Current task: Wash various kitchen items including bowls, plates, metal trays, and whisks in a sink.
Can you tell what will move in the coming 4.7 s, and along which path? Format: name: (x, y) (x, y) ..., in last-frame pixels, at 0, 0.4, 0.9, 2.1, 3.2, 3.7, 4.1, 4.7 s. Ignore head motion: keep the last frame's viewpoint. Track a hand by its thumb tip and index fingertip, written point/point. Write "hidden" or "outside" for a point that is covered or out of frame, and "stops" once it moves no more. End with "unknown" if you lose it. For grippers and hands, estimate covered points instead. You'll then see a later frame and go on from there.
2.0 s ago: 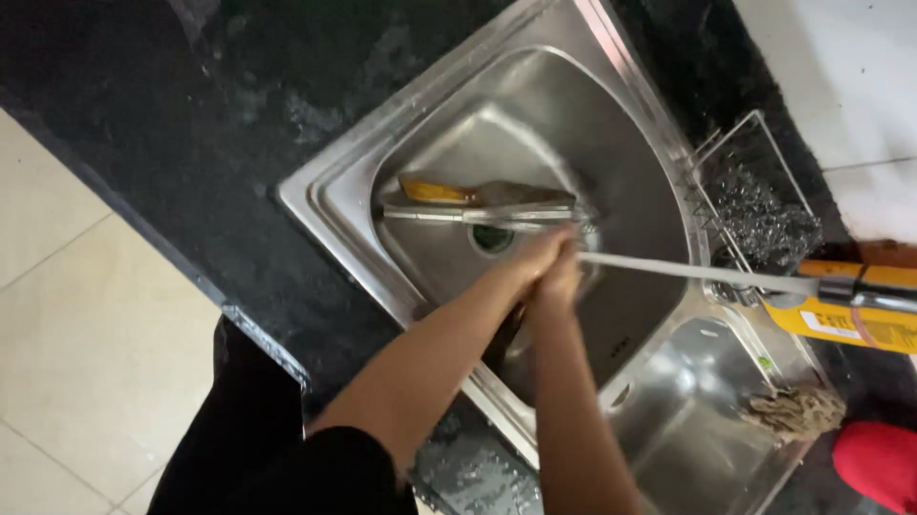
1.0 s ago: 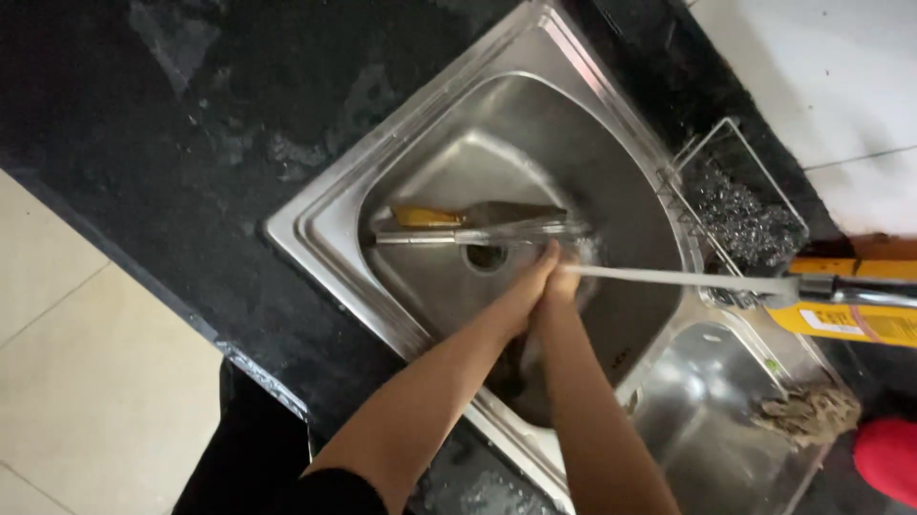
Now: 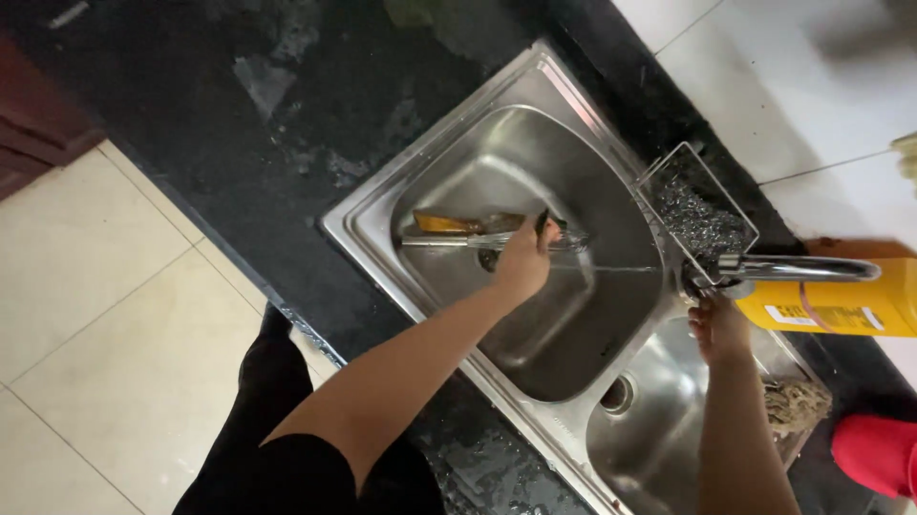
bunch of dark chopsticks: (533, 240) (559, 201) (534, 230) outside outside outside outside outside
chrome faucet lever: (731, 289) (653, 307) stops
left hand: (552, 222)/(552, 236) (573, 189)/(564, 205) (387, 171)/(398, 144) outside outside outside outside outside
right hand: (712, 288)/(710, 292) (533, 264)/(556, 223) (519, 230)/(532, 241) outside outside outside outside outside

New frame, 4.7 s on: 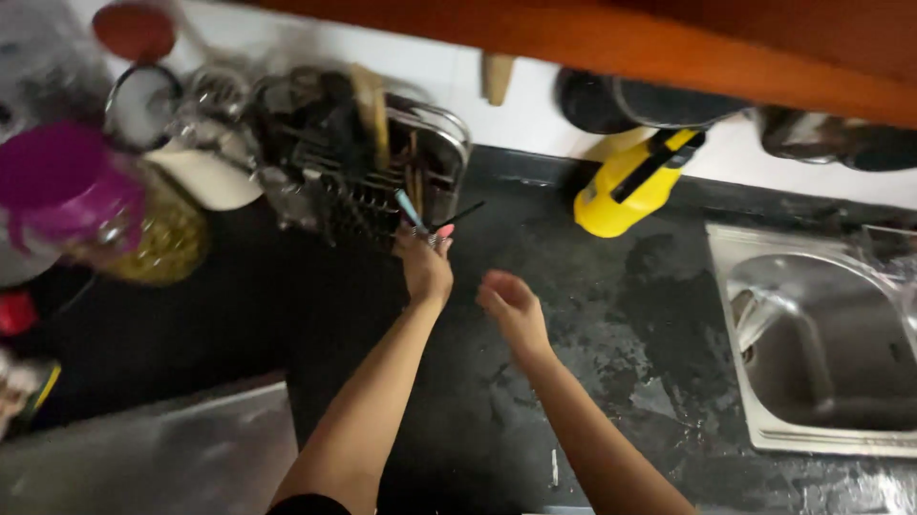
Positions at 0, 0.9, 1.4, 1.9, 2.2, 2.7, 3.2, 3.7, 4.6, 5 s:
steel wire whisk: (754, 320) (754, 320) (754, 320) (754, 320) (754, 320) (760, 329) (734, 338) (808, 325) (785, 277) (761, 289)
wooden-handled metal spatula: (741, 306) (741, 306) (741, 306) (741, 306) (741, 306) (747, 323) (722, 332) (801, 336) (792, 265) (775, 281)
chrome faucet lever: outside outside outside outside outside outside outside outside (893, 218) outside
left hand: (450, 241)/(409, 226) (406, 213)/(362, 211) (516, 350)/(489, 336) (763, 450)/(750, 436) (823, 443)/(809, 431) (739, 353)/(726, 342) (710, 380)/(691, 355) (794, 354)/(783, 360) (827, 273)/(807, 276) (804, 279)/(780, 284)
right hand: (485, 289)/(493, 275) (588, 397)/(594, 393) (637, 409)/(645, 405) outside outside outside outside outside (860, 224)/(861, 217) (883, 277)/(857, 275)

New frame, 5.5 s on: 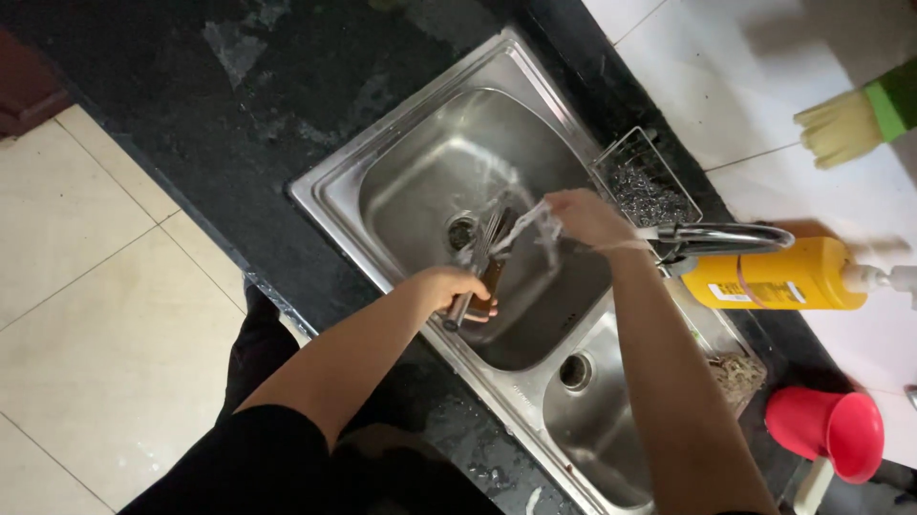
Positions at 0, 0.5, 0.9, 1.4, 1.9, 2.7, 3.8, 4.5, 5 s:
steel wire whisk: (481, 257) (473, 243) (494, 254) (548, 232) (511, 227) (441, 192) (452, 205) (477, 195) (461, 237)
wooden-handled metal spatula: (496, 265) (472, 225) (489, 241) (537, 237) (508, 228) (461, 212) hidden (449, 159) (449, 165)
left hand: (494, 302)/(483, 288) (445, 270)/(455, 243) (450, 252)/(467, 239) (558, 220)/(566, 214) (492, 196)/(492, 198) (437, 232)/(434, 231) (355, 363)/(354, 338) (447, 298)/(440, 273) (435, 338)/(426, 275)
right hand: (549, 235)/(534, 225) (546, 237)/(537, 232) (546, 218)/(527, 212) (604, 246)/(611, 229) (671, 267)/(684, 264) (529, 271)/(529, 271) unknown

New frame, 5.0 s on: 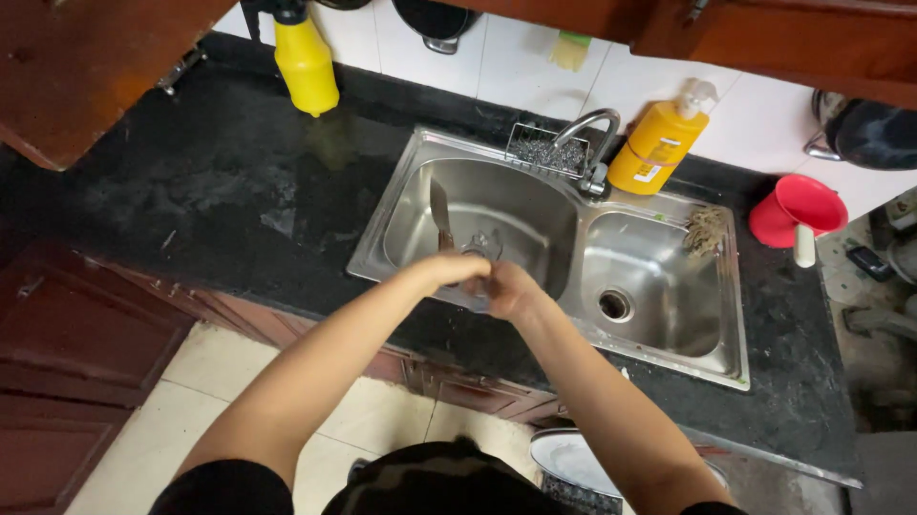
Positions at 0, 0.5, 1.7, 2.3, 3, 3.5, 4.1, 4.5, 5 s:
steel wire whisk: (481, 260) (529, 253) hidden hidden hidden hidden hidden hidden hidden
wooden-handled metal spatula: (443, 226) (431, 222) (416, 41) (354, 46) (436, 120) (500, 189) (489, 143) (240, 55) outside
louvered wooden cabinet door: (86, 64) (86, 64) (86, 64) (86, 64) (113, 76) (437, 42) outside hidden hidden
left hand: (492, 282)/(469, 268) (437, 261)/(442, 253) outside/(411, 24) outside/(344, 10) (217, 84)/(218, 77) (380, 135)/(343, 34) (335, 253)/(352, 236) (162, 276)/(179, 246) outside/(11, 234)
right hand: (478, 269)/(474, 272) (548, 323)/(551, 291) unknown

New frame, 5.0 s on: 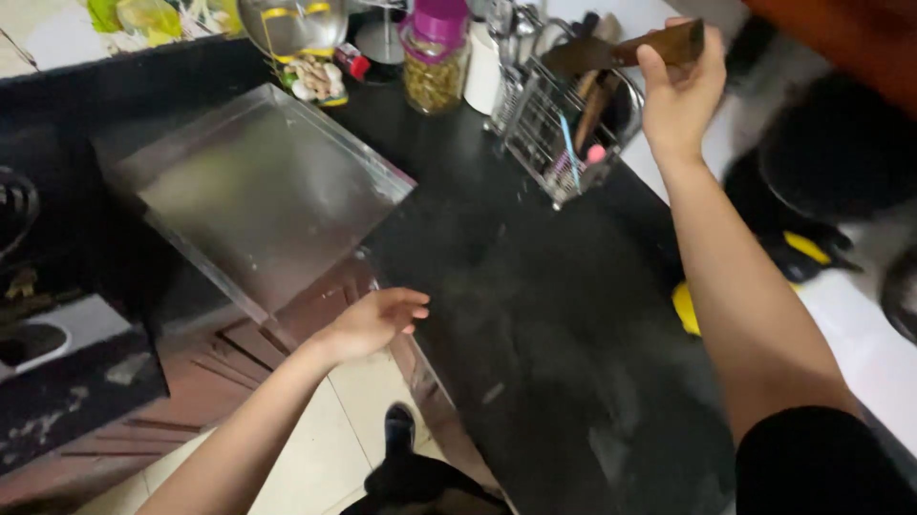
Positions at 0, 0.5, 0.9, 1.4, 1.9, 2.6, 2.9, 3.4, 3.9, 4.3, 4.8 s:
wooden-handled metal spatula: (623, 53) (556, 28) (562, 35) hidden hidden hidden hidden hidden hidden hidden hidden
rectangular steel tray: (265, 200) (265, 200) (265, 200) (279, 163) (364, 258) outside outside outside outside outside outside
left hand: (393, 328)/(424, 305) (349, 255)/(365, 246) (318, 256)/(313, 247) (228, 250)/(245, 255) (268, 309)/(275, 312) (433, 468)/(436, 472) outside outside (669, 492)/(668, 481) outside outside
right hand: (643, 56)/(670, 23) outside (465, 117)/(462, 113) (405, 138)/(417, 169) (508, 303)/(493, 313) outside outside outside outside outside outside

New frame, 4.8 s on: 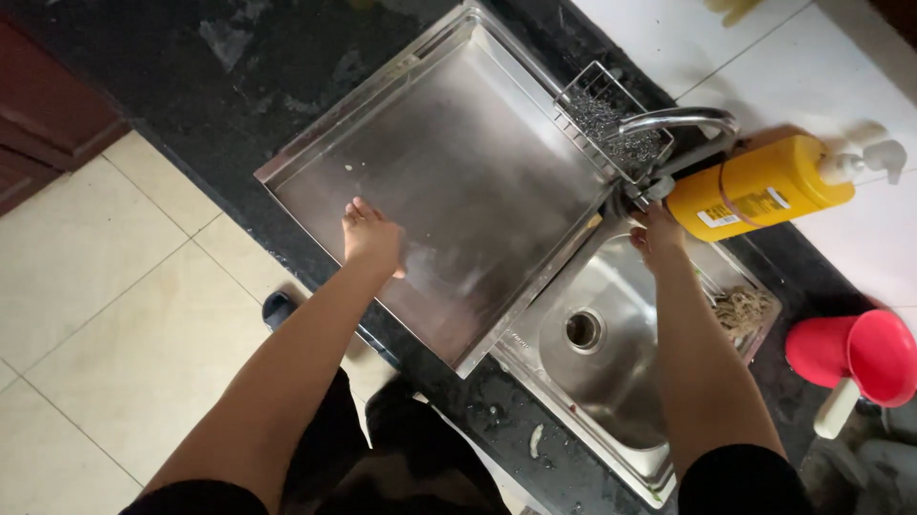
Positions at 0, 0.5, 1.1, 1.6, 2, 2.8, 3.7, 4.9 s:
left hand: (400, 281)/(370, 213) (397, 289)/(365, 224) (401, 289)/(366, 221) (397, 286)/(365, 222) (447, 252)/(451, 221) (431, 257)/(429, 248) (370, 270)/(371, 269) outside
right hand: (660, 200)/(649, 204) (590, 178)/(593, 176) (581, 173)/(579, 182) (522, 204)/(522, 206) (472, 252)/(468, 253) (663, 188)/(652, 193) (575, 287)/(573, 281) outside

